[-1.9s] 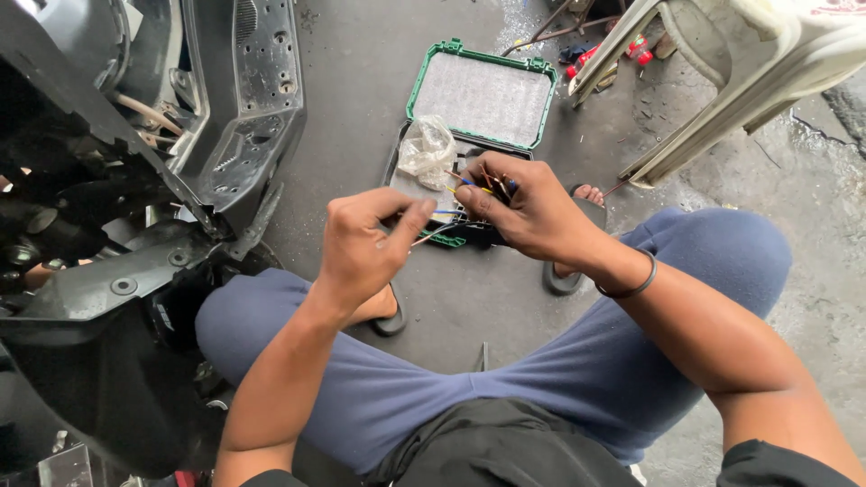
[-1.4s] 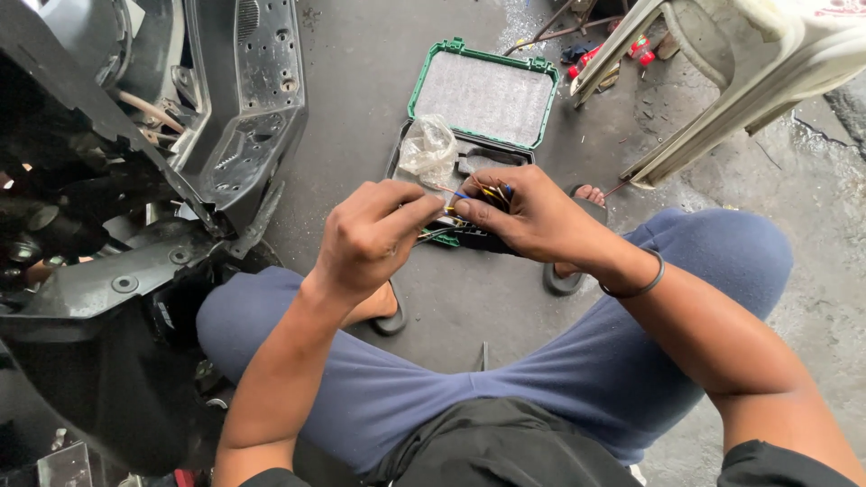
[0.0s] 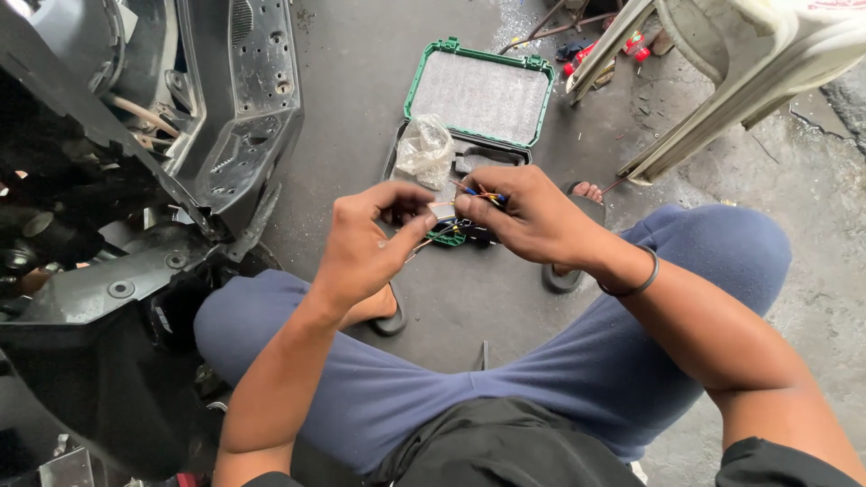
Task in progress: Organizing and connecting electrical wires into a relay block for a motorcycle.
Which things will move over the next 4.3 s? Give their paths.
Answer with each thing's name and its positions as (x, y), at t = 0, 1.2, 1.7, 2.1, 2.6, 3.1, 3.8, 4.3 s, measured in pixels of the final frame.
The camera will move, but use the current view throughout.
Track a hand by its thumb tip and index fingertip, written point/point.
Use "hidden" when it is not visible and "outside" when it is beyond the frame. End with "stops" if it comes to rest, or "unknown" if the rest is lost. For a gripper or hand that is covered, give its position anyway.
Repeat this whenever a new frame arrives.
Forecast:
left hand: (432, 219)/(436, 203) (416, 195)/(428, 196) (424, 207)/(427, 199) (439, 212)/(441, 202) (423, 206)/(416, 192) (424, 212)/(424, 232) (413, 188)/(419, 201) (405, 181)/(416, 200)
right hand: (460, 197)/(471, 210) (461, 197)/(460, 203) (454, 200)/(453, 187) (445, 203)/(447, 206) (451, 203)/(451, 207) (453, 226)/(447, 224) (457, 204)/(459, 208) (455, 202)/(458, 208)

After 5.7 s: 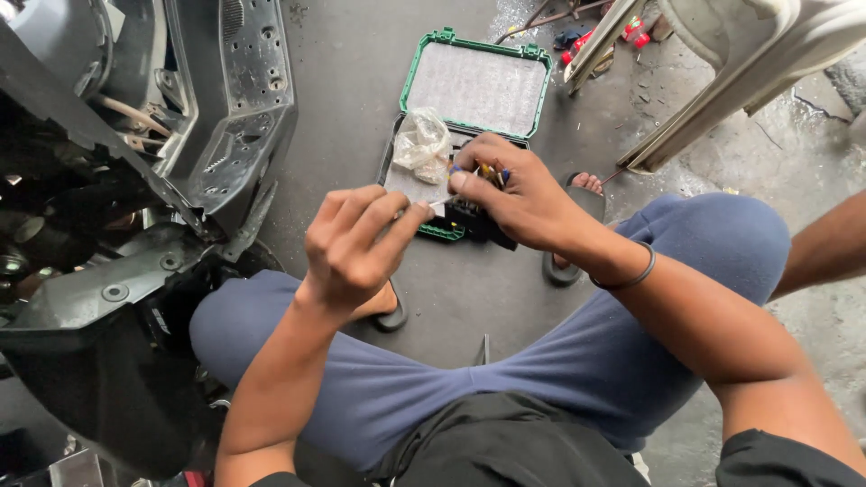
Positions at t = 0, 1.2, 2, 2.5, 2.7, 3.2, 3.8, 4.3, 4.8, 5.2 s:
black relay socket block with colored wires: (484, 223) (482, 219) (479, 221) (488, 228) (482, 222) (492, 244) (474, 226) (482, 251) (464, 237) (457, 227)
left hand: (405, 207)/(423, 210) (406, 208)/(412, 206) (410, 204)/(413, 211) (411, 206)/(418, 207) (414, 202)/(410, 212) (419, 209)/(414, 216) (431, 199)/(440, 199) (417, 202)/(423, 206) (414, 198)/(418, 210) (429, 206)/(422, 184)
right hand: (451, 175)/(459, 185) (443, 204)/(447, 209) (444, 214)/(450, 216) (446, 211)/(453, 208) (443, 212)/(449, 212) (439, 216)/(451, 217) (449, 220)/(447, 215) (441, 224)/(445, 221) (452, 201)/(451, 195) (445, 191)/(447, 195)

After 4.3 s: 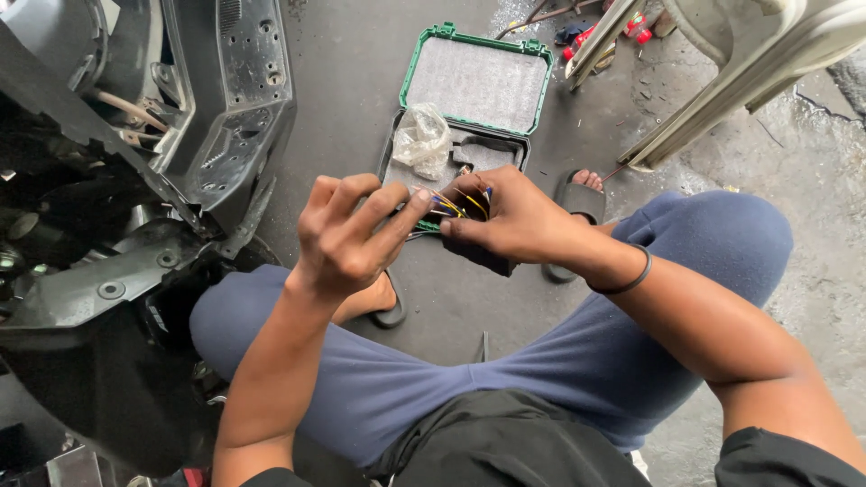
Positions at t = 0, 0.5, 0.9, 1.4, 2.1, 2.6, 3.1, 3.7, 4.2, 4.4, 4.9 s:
black relay socket block with colored wires: (480, 249) (462, 235) (455, 225) (455, 192) (465, 188) (474, 208) (467, 218) (470, 228) (461, 217) (452, 205) (450, 205)
left hand: (415, 200)/(421, 204) (412, 196)/(416, 207) (427, 203)/(420, 182) (421, 200)/(428, 211) (416, 186)/(424, 210) (431, 194)/(429, 200) (421, 193)/(426, 187) (408, 180)/(402, 180) (465, 237)/(461, 169) (450, 207)/(437, 163) (445, 213)/(425, 177)
right hand: (439, 222)/(443, 219) (450, 199)/(449, 192) (443, 189)/(446, 192) (444, 203)/(444, 193) (449, 179)/(453, 179) (450, 187)/(456, 190) (452, 180)/(454, 185) (444, 198)/(449, 197) (455, 180)/(441, 153) (470, 143)/(462, 127) (494, 109)/(469, 123)

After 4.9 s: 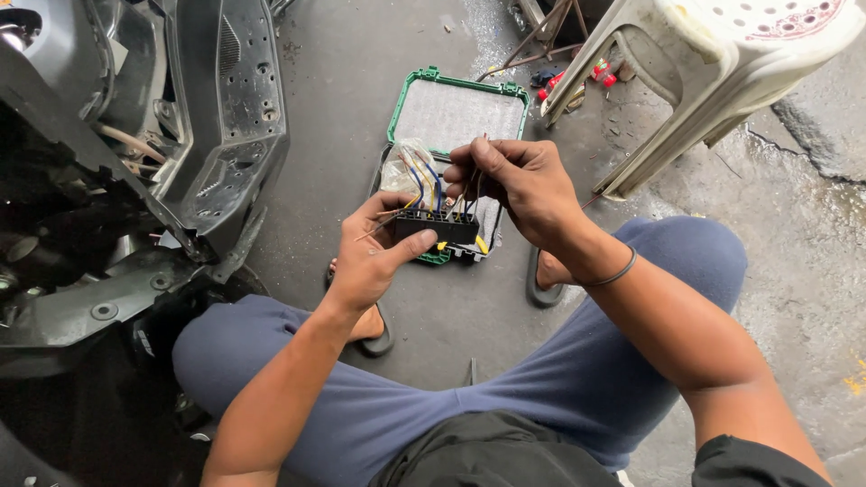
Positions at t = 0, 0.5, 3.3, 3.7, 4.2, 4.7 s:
black relay socket block with colored wires: (437, 229) (425, 199) (530, 139) (521, 157) (552, 194) (517, 176)
clear-cased relay: hidden hidden (447, 241) (447, 241) (432, 162) (415, 74)
left hand: (432, 236)/(413, 203) (433, 226)/(406, 195) (411, 365)/(384, 348) (379, 216)/(380, 206) (389, 205)/(389, 190) (420, 101)/(400, 62)
right hand: (475, 142)/(453, 154) (448, 186)/(427, 156) (543, 165)/(562, 100) (532, 179)/(537, 127) (586, 198)/(566, 150) (541, 180)/(538, 132)

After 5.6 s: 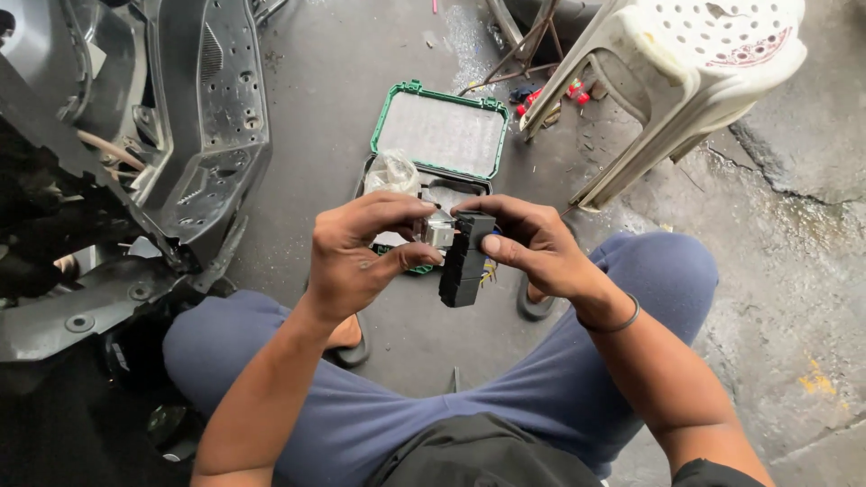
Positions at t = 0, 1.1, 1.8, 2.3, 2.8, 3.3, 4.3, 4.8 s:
black relay socket block with colored wires: (467, 258) (474, 276) (462, 260) (448, 250) (425, 236) (423, 239) (431, 268) (437, 308)
clear-cased relay: (436, 231) (423, 224) (435, 237) (429, 224) (407, 209) (408, 214) (428, 229) (417, 277)
left hand: (437, 251)/(430, 209) (409, 241)/(418, 197) (435, 264)/(431, 213) (463, 265)/(439, 186) (438, 251)/(413, 179) (431, 254)/(413, 190) (406, 235)/(439, 202) (349, 242)/(447, 242)
right hand: (482, 235)/(460, 207) (492, 244)/(451, 219) (481, 247)/(461, 214) (462, 253)/(459, 210) (462, 242)/(453, 224) (454, 241)/(452, 253) (458, 264)/(475, 282) (462, 285)/(485, 299)

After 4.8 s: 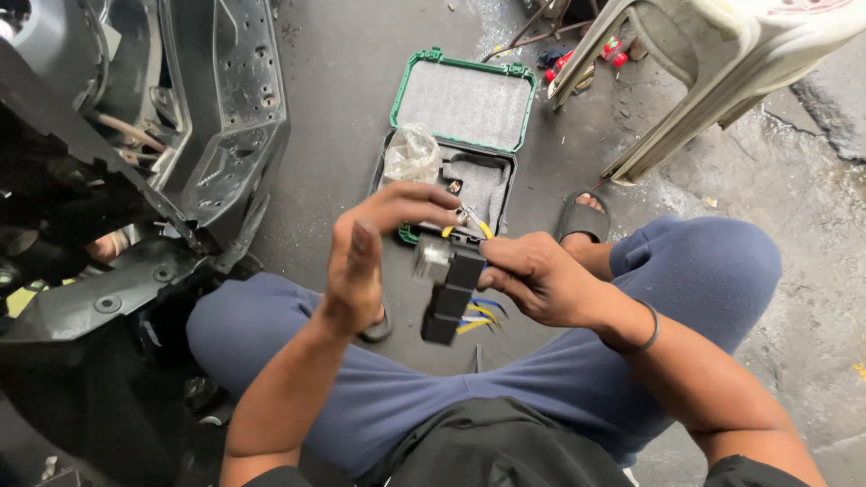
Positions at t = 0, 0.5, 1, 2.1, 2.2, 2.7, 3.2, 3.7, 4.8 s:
black relay socket block with colored wires: (453, 292) (438, 341) (432, 315) (562, 185) (560, 183) (567, 188) (499, 261) (484, 259) (472, 252)
clear-cased relay: (433, 260) hidden hidden (583, 153) (587, 162) (586, 137) (505, 218) (487, 217) (466, 211)
clear-cased relay: (455, 185) (455, 185) (455, 185) (445, 180) (443, 177) (447, 86) (431, 240) (455, 247) (443, 242)
left hand: (353, 228)/(461, 225) (419, 303)/(469, 332) (428, 268)/(464, 291) (453, 189)/(451, 183) (452, 192)/(447, 179) (444, 115)/(439, 61) (434, 262)/(428, 213) (434, 255)/(431, 233) (431, 244)/(431, 225)
right hand: (479, 268)/(505, 283) (460, 323)/(497, 339) (460, 310)/(484, 312) (558, 194)/(565, 156) (558, 199)/(567, 162) (578, 199)/(569, 174) (518, 276)/(497, 228) (492, 269)/(476, 232) (472, 260)/(459, 222)

